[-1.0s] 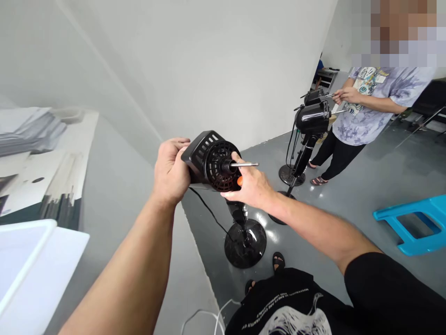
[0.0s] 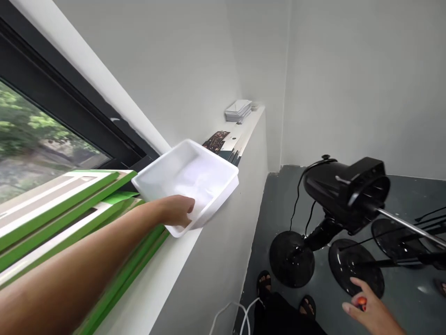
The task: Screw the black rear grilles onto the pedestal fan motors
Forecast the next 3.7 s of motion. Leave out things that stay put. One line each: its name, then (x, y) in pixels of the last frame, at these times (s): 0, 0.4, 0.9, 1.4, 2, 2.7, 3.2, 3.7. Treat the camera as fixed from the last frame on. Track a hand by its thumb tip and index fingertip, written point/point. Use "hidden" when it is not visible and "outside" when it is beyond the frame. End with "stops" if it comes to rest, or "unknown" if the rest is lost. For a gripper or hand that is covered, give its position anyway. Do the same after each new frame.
orange and grey screwdriver: (362, 303) (337, 300) (351, 334) (350, 334) (332, 317) (309, 278) outside outside
left hand: (186, 223)/(185, 214) (192, 223)/(195, 222) (189, 220)/(191, 215) (192, 219)/(190, 214) unknown
right hand: (346, 294)/(349, 277) (317, 289)/(323, 279) (322, 281)/(327, 281) (321, 282)/(326, 280) (306, 268)/(310, 267) (286, 270)/(292, 258) outside outside

